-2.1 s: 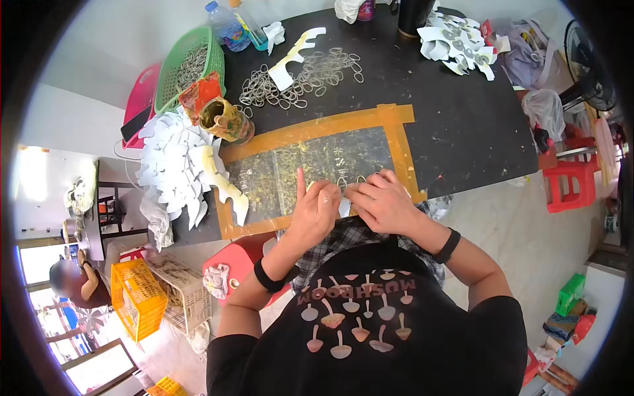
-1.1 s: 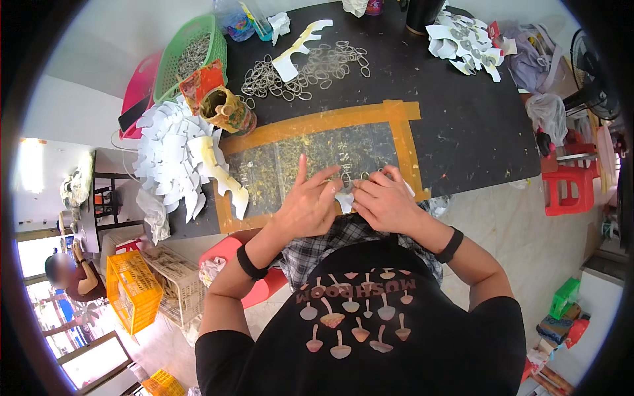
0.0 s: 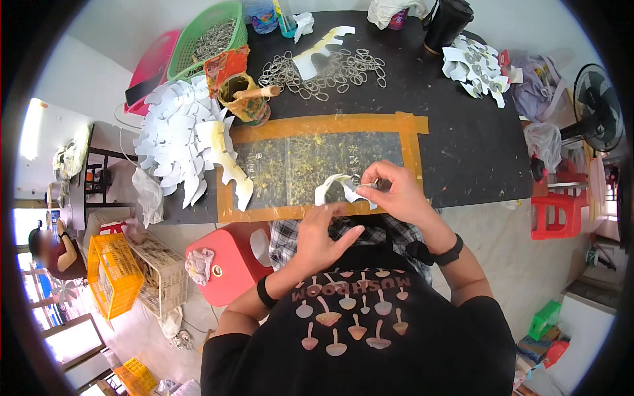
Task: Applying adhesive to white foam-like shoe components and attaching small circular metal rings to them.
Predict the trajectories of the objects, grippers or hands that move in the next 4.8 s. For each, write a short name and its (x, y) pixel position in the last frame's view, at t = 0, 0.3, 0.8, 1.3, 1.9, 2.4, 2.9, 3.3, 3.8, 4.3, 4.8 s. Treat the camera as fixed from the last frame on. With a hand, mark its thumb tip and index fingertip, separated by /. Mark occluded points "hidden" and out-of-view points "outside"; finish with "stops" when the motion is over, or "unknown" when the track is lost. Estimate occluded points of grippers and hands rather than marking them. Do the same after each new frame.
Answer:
white notched foam shoe piece: (349, 187) (340, 192) (342, 194) (339, 195) (345, 189) (339, 184) (334, 183) (321, 177) (320, 169) (326, 172) (326, 170)
small oval metal ring: (354, 184) (355, 183) (360, 195) (357, 197) (357, 193) (358, 185) (350, 179) (341, 172) (331, 161) (342, 166) (342, 165)
left hand: (355, 228)/(342, 207) (346, 193)/(348, 189) (345, 203)/(346, 194) (340, 202)/(343, 192) (353, 204)/(352, 210) (344, 198)/(347, 199) (339, 193)/(342, 197) (337, 184)/(319, 210) (327, 173)/(323, 194) (324, 179)/(332, 178) (329, 168)/(336, 176)
right hand: (359, 193)/(366, 186) (358, 199)/(367, 196) (368, 190)/(361, 191) (364, 199)/(366, 200) (360, 193)/(358, 195) (364, 191)/(359, 195) (359, 194)/(355, 191) (353, 187)/(354, 179) (349, 178)/(353, 159) (346, 181)/(350, 180) (347, 180)/(353, 182)

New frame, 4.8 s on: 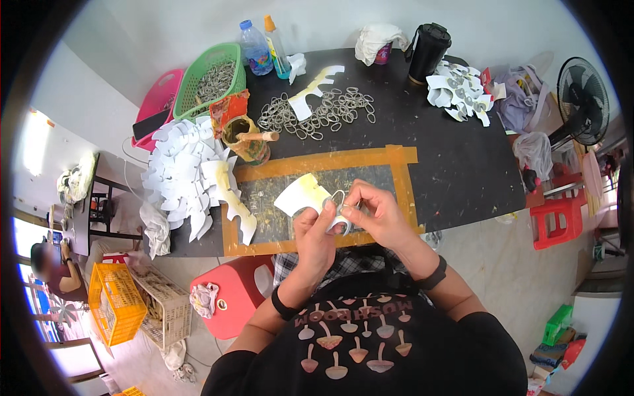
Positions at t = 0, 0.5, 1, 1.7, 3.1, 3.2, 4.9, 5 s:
white notched foam shoe piece: (323, 203) (320, 202) (334, 211) (321, 223) (323, 221) stops
small oval metal ring: (338, 198) (335, 196) (347, 205) (326, 216) (328, 214) (328, 214) hidden hidden
small oval metal ring: hidden hidden hidden (309, 132) (318, 132) (319, 132) (335, 203) (335, 203)
left hand: (326, 201)/(333, 208) (324, 200)/(327, 214) (332, 214)/(333, 209) (298, 209)/(295, 209) (294, 205)/(295, 202) (293, 205)/(294, 202) (315, 213)/(308, 207) (315, 212)/(309, 207)
right hand: (343, 211)/(348, 213) (345, 209)/(344, 207) (349, 197)/(340, 196) (319, 141)/(315, 133) (321, 131)/(313, 121) (323, 133)/(314, 122) (336, 211)/(335, 205) (336, 211)/(335, 205)

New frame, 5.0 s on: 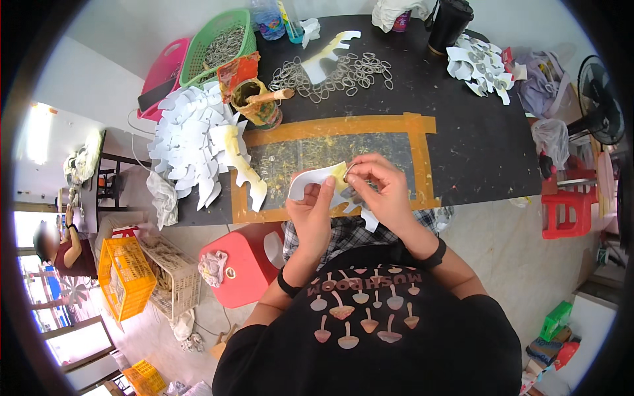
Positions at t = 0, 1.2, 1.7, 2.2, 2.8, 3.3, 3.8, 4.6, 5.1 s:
white notched foam shoe piece: (340, 188) (373, 189) (368, 193) stops
small oval metal ring: (350, 170) (386, 178) (375, 180) (366, 182) (368, 184) (366, 180) hidden hidden hidden
left hand: (329, 179)/(322, 174) (346, 210)/(328, 180) (359, 191)/(353, 170) (360, 191)/(361, 188) (360, 193)/(362, 191) (357, 195)/(361, 191) (361, 182)/(360, 177) (357, 183)/(362, 178) (361, 188)/(356, 184)
right hand: (350, 179)/(350, 173) (394, 179)/(396, 175) (368, 183)/(369, 182) (380, 191)/(378, 183) (383, 199)/(377, 191) (383, 205)/(375, 188) (380, 201)/(376, 178) (380, 203)/(368, 196) (381, 199)/(376, 187)

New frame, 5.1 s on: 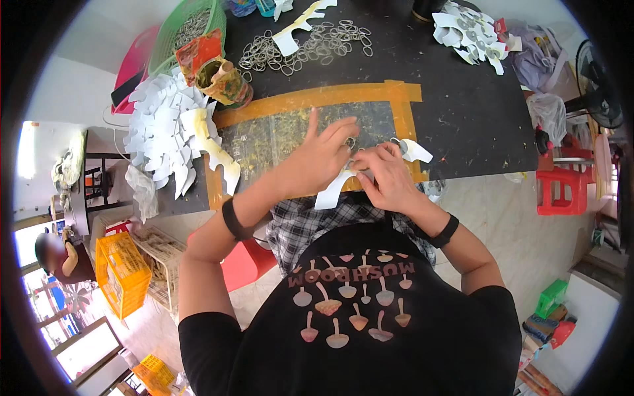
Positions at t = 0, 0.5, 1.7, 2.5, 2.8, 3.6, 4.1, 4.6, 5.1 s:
white notched foam shoe piece: (350, 171) (345, 172) (342, 175) (348, 171) (347, 173) (344, 176) (343, 174) (339, 196) (344, 190)
small oval metal ring: hidden hidden (333, 158) (341, 156) (341, 155) (341, 157) (344, 160) (347, 176) (355, 167)
left hand: (341, 163)/(334, 159) (335, 163)/(348, 152) (328, 168)/(328, 154) (330, 186)/(338, 172) (336, 173)/(339, 163) (335, 192)/(339, 170) (332, 192)/(334, 171) (345, 195)/(344, 192) (351, 193)/(349, 186)
right hand: (363, 174)/(356, 161) (359, 177)/(349, 167) (349, 170)/(342, 153) (359, 172)/(354, 162) (356, 174)/(353, 166) (354, 188)/(353, 173) (350, 175)/(356, 162) (353, 203)/(357, 190) (351, 172)/(353, 171)

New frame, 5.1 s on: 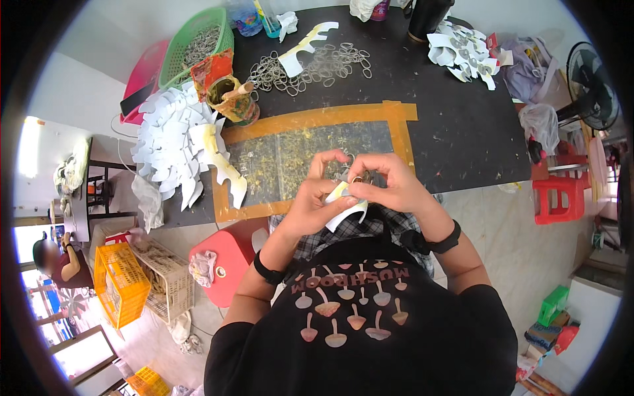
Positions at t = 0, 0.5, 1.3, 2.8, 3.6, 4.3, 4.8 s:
white notched foam shoe piece: (347, 203) (330, 176) (331, 175) (336, 180) (338, 174) (437, 107) (437, 107)
small oval metal ring: hidden hidden hidden hidden (355, 187) (410, 130) (438, 101)
small oval metal ring: (357, 182) (354, 171) (347, 166) (354, 181) (352, 165) (397, 121) (424, 93)
left hand: (353, 206)/(351, 200) (340, 187)/(329, 161) (338, 172)/(334, 166) (340, 182)/(347, 171) (330, 162)/(338, 158) (316, 165)/(316, 168) (307, 152)/(313, 149)
right hand: (353, 186)/(355, 186) (356, 165)/(352, 166) (346, 171)/(351, 165) (353, 154)/(349, 169) (361, 165)/(351, 152) (374, 65)/(379, 60) (304, 65)/(315, 63)

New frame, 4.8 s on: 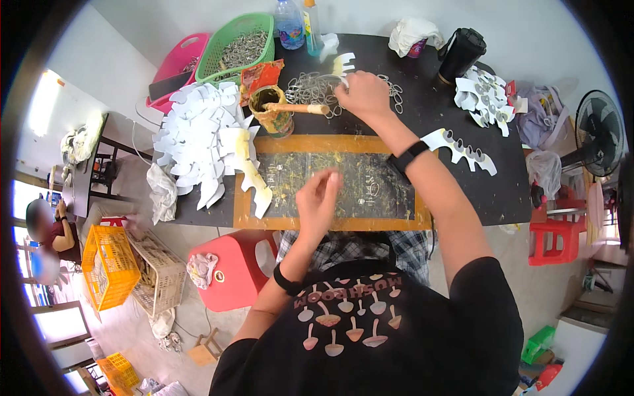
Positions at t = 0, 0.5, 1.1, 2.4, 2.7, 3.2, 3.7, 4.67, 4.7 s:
white notched foam shoe piece: (341, 67) (347, 161) (323, 175) (327, 191) (328, 193) (347, 197) (349, 193) (342, 192) (342, 192)
small oval metal ring: hidden (317, 143) (317, 143) (319, 145) (334, 143) (364, 143) (374, 146) (346, 165) (343, 167)
left hand: (336, 174)/(340, 172) (311, 177)/(307, 168) (268, 178)/(259, 167) (298, 190)/(297, 173) (298, 196)/(288, 173) (325, 200)/(316, 177) (323, 197)/(315, 177) stops
right hand: (342, 89)/(351, 89) (375, 193)/(375, 185) (388, 202)/(383, 194) (326, 150)/(317, 141) (333, 146)/(333, 139) (370, 144)/(372, 143) (372, 146)/(377, 143) (346, 175)/(346, 155) (346, 175)/(346, 155)

